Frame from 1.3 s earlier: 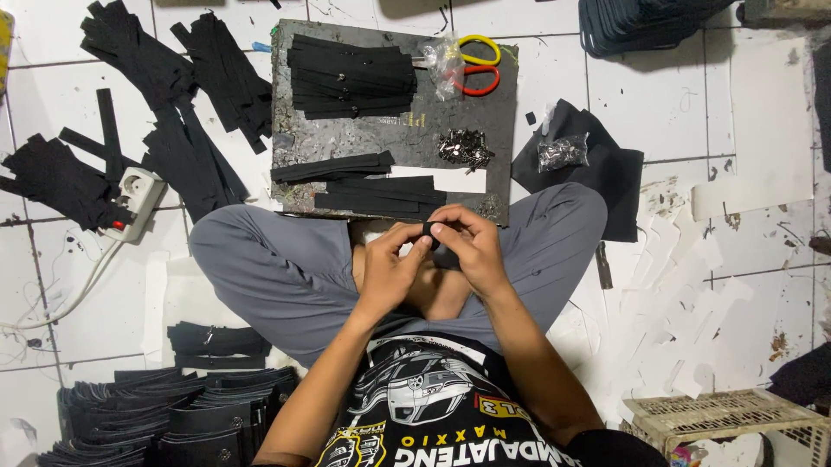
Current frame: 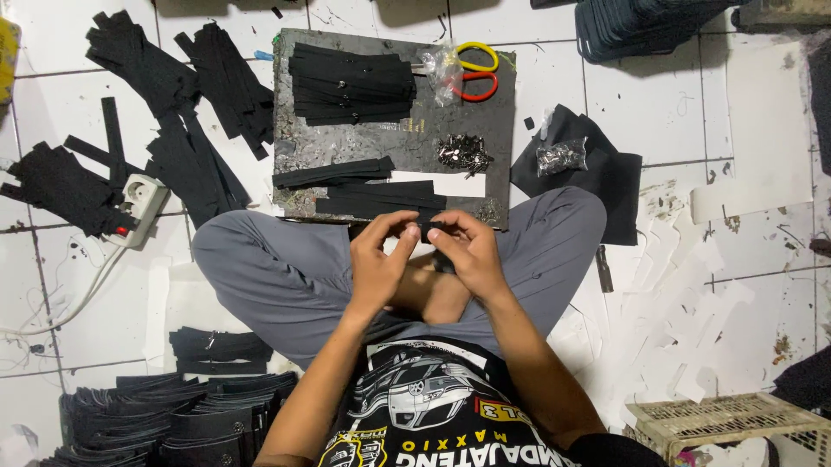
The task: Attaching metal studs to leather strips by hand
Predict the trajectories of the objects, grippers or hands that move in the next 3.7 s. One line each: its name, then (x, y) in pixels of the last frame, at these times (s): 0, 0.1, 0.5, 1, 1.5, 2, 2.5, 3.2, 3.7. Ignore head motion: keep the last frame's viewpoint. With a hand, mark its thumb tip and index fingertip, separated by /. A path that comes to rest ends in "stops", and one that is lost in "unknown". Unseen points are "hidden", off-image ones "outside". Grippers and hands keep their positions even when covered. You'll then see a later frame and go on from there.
black leather strip with metal stud: (430, 239) (431, 236) (415, 232) (412, 227) (406, 230) (404, 233) (407, 234) (404, 220) (398, 209)
left hand: (415, 230)/(418, 219) (421, 229)/(424, 224) (388, 217)/(393, 214) (407, 232)/(404, 231) (385, 219)/(386, 220) (394, 228)/(396, 240) (385, 227)/(389, 228) (362, 221)/(367, 227) (341, 204)/(343, 201)
right hand: (431, 236)/(433, 229) (426, 242)/(428, 235) (426, 246)/(422, 225) (419, 242)/(414, 233) (426, 239)/(417, 230) (418, 245)/(413, 241) (429, 244)/(419, 223) (455, 232)/(454, 211) (457, 198)/(462, 172)

